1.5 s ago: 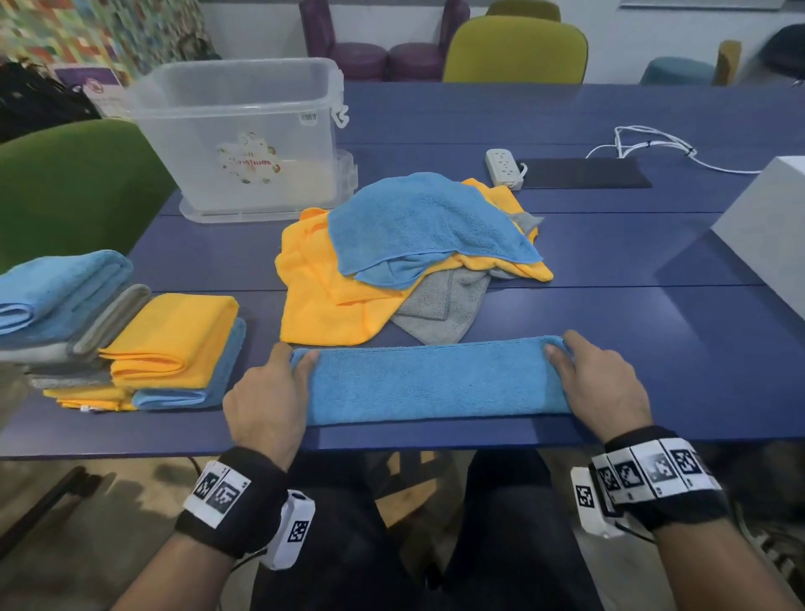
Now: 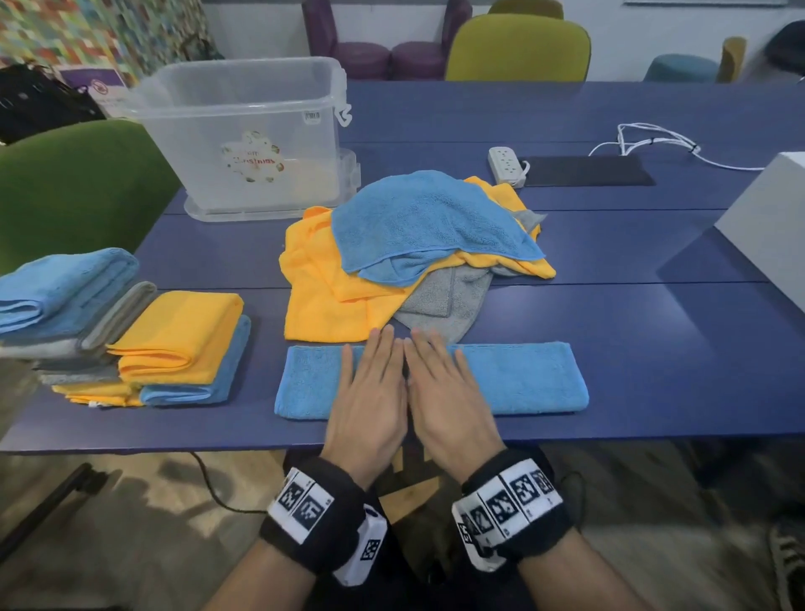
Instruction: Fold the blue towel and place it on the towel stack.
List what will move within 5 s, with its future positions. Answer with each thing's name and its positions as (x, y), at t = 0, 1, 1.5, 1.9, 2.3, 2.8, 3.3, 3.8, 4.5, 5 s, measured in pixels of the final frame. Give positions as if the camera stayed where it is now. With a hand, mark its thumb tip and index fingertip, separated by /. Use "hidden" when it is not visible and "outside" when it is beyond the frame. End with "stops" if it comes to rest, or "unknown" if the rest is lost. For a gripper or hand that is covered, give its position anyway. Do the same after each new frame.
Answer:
blue towel: (431, 379) (432, 381) (437, 381) (460, 379) (513, 371) (499, 373) (488, 376) (491, 377) (419, 352) (412, 368)
left hand: (399, 379)/(398, 342) (319, 370)/(278, 395) (331, 384)/(295, 395) (360, 343)/(350, 360) (444, 355)/(424, 363) (449, 371)/(437, 342) (463, 386)/(456, 344) (465, 386)/(455, 344) (455, 394)/(441, 340) (363, 357)/(373, 361)
right hand: (414, 379)/(406, 339) (429, 373)/(437, 328) (373, 395)/(378, 351) (374, 395)/(377, 351) (458, 318)/(425, 345) (456, 357)/(439, 357) (539, 358)/(542, 347) (539, 371)/(569, 391) (416, 346)/(433, 352) (403, 375)/(404, 354)

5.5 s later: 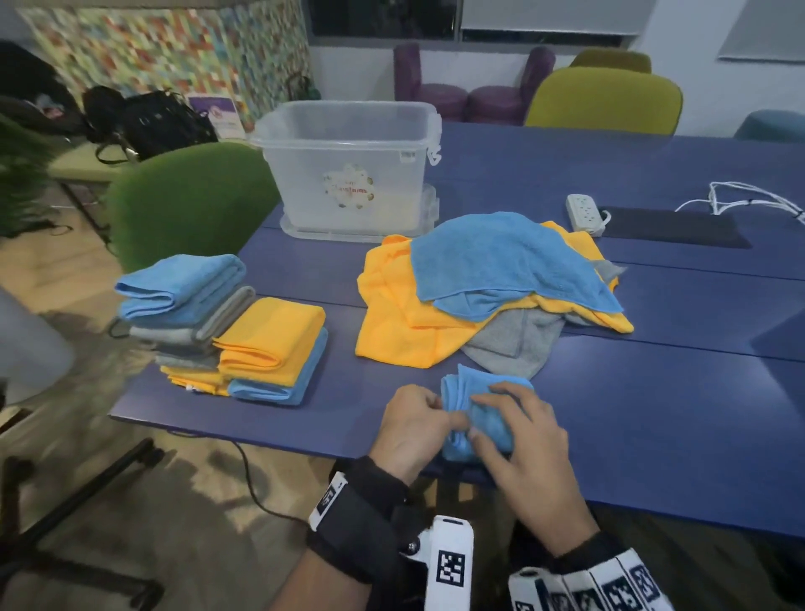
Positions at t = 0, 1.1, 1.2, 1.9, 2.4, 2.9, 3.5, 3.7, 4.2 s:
blue towel: (481, 406) (252, 309) (252, 310) (261, 319) stops
blue towel: (506, 261) (506, 261) (506, 261) (506, 261) (506, 261) (506, 261) (510, 243) (511, 241) (483, 257)
left hand: (470, 423)/(451, 426) (245, 326)/(229, 286) (245, 331)/(228, 307) (267, 365)/(261, 334) (265, 362)/(261, 334) (325, 301)/(308, 281) (451, 291)/(449, 285) (455, 261)/(452, 269) (455, 198)/(449, 195)
right hand: (476, 434)/(472, 405) (281, 292)/(273, 276) (278, 294)/(268, 279) (288, 314)/(286, 290) (289, 320)/(287, 297) (376, 276)/(377, 259) (480, 291)/(483, 278) (483, 261)/(485, 268) (550, 224)/(530, 213)

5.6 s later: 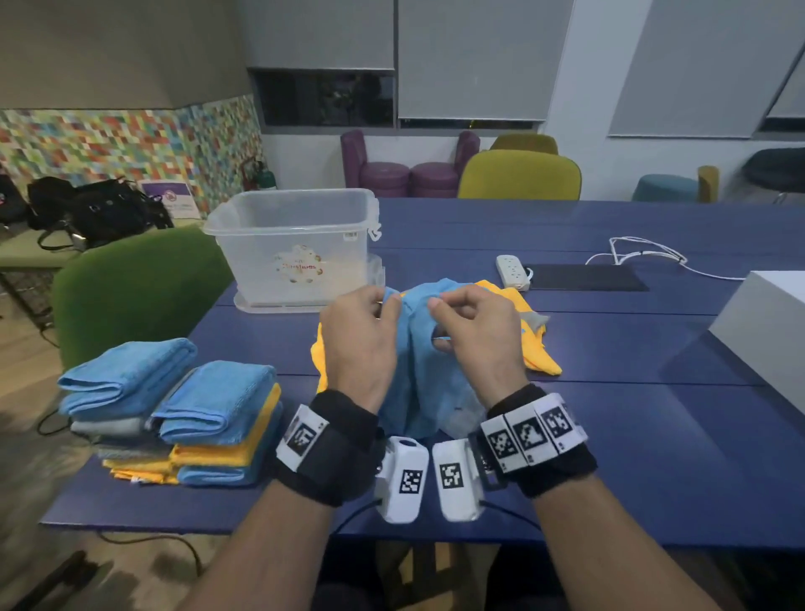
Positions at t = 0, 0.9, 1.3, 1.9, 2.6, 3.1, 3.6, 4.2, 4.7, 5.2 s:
blue towel: (421, 359) (412, 374) (411, 355) (429, 355) (485, 346) (456, 431) (451, 438) (461, 443) (456, 460) (455, 465)
left hand: (396, 293)/(399, 310) (404, 313)/(410, 303) (403, 317)/(388, 306) (389, 349)/(387, 342) (391, 433)/(390, 442) (345, 410)/(349, 401) (419, 516)/(369, 478) (336, 479)/(346, 483) (320, 503)/(321, 537) (320, 506)/(304, 501)
right hand: (436, 302)/(438, 310) (413, 309)/(409, 285) (411, 273)/(418, 284) (456, 224)/(460, 242) (565, 217)/(558, 234) (549, 367)/(554, 388) (543, 454)/(570, 430) (589, 477)/(599, 442) (595, 489)/(600, 455) (591, 499)/(601, 463)

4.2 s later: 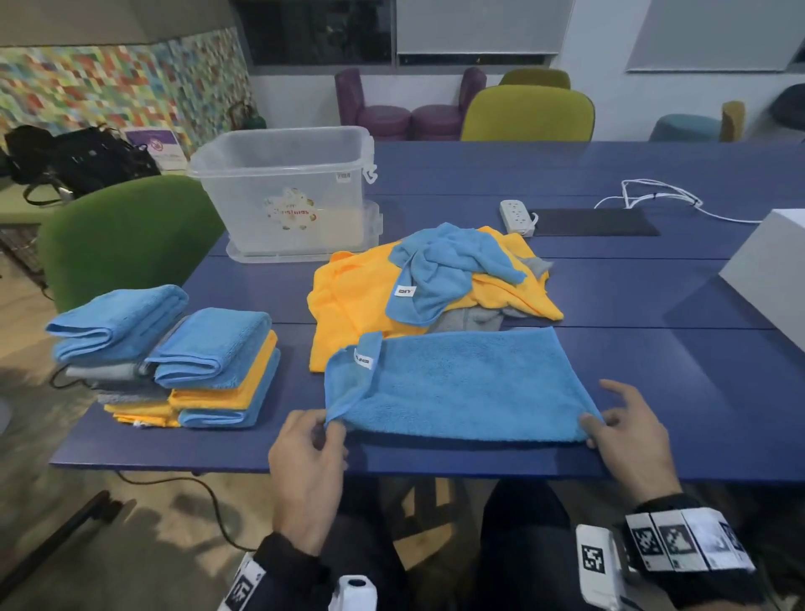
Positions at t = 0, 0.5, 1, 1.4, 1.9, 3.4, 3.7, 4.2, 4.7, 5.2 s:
blue towel: (459, 385) (454, 402) (452, 406) (453, 405) (450, 407) (451, 407) (451, 411) (451, 413) (450, 412) (443, 413)
left hand: (334, 420)/(344, 423) (319, 442)/(321, 473) (319, 445)/(304, 441) (380, 491)/(386, 424) (331, 452)/(345, 433) (332, 375)/(317, 382) (333, 371)/(314, 383) (326, 369)/(310, 384) (329, 370)/(307, 385) (416, 404)/(410, 374)
right hand: (586, 416)/(598, 384) (591, 428)/(598, 396) (587, 437)/(598, 403) (487, 493)/(480, 416) (529, 486)/(511, 432) (571, 385)/(587, 402) (579, 395)/(589, 409) (575, 395)/(578, 399) (574, 390)/(584, 393) (435, 410)/(435, 373)

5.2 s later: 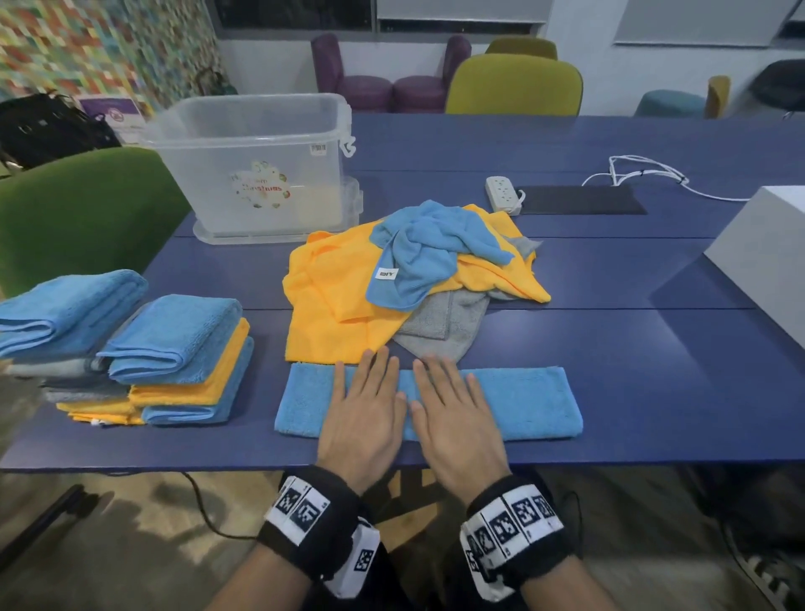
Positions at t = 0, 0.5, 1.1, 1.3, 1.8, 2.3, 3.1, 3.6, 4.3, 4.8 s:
blue towel: (428, 402) (439, 404) (433, 403) (433, 402) (387, 401) (347, 397) (377, 402) (375, 394) (443, 385) (433, 388)
left hand: (399, 393)/(393, 361) (361, 386)/(335, 356) (495, 448)/(468, 385) (483, 431)/(467, 381) (458, 422)/(465, 383) (390, 386)/(403, 378) (320, 401)/(270, 411) (335, 394)/(310, 365) (460, 396)/(440, 351) (458, 448)/(450, 381)
right hand: (419, 400)/(419, 360) (522, 400)/(526, 371) (518, 404)/(549, 388) (540, 393)/(553, 355) (441, 363)/(439, 317) (410, 383)/(401, 353) (396, 408)/(399, 357) (393, 407)/(400, 361) (486, 371)/(470, 363) (462, 379)/(470, 354)

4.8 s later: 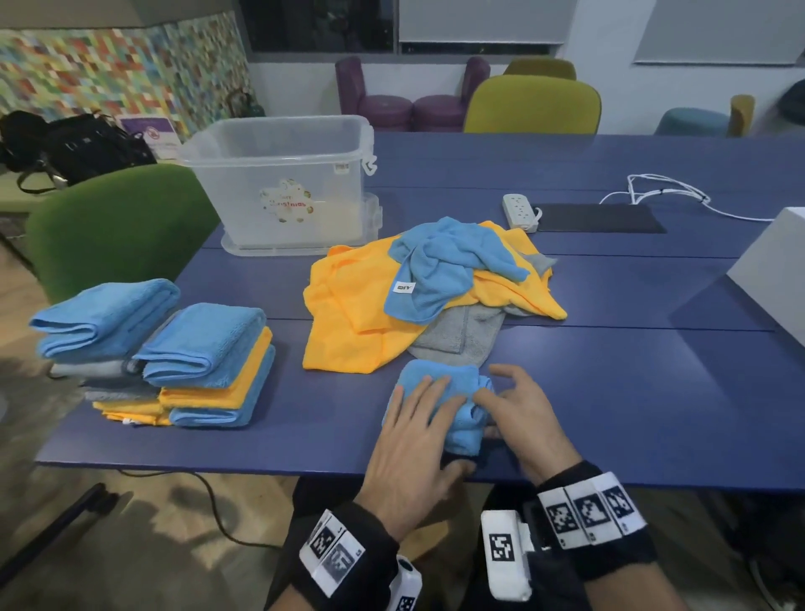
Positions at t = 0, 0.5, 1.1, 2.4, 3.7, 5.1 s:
blue towel: (447, 401) (312, 374) (177, 301) (181, 322) (188, 298) (188, 298)
blue towel: (447, 263) (447, 263) (447, 263) (447, 263) (447, 256) (400, 220)
left hand: (470, 462)/(464, 394) (310, 345)/(306, 327) (163, 275)/(142, 258) (82, 294)/(37, 303) (299, 284)/(287, 249) (280, 73)/(286, 100)
right hand: (476, 393)/(484, 368) (337, 343)/(336, 323) (208, 282)/(212, 288) (197, 321)/(246, 310) (390, 328)/(407, 297) (497, 254)/(495, 260)

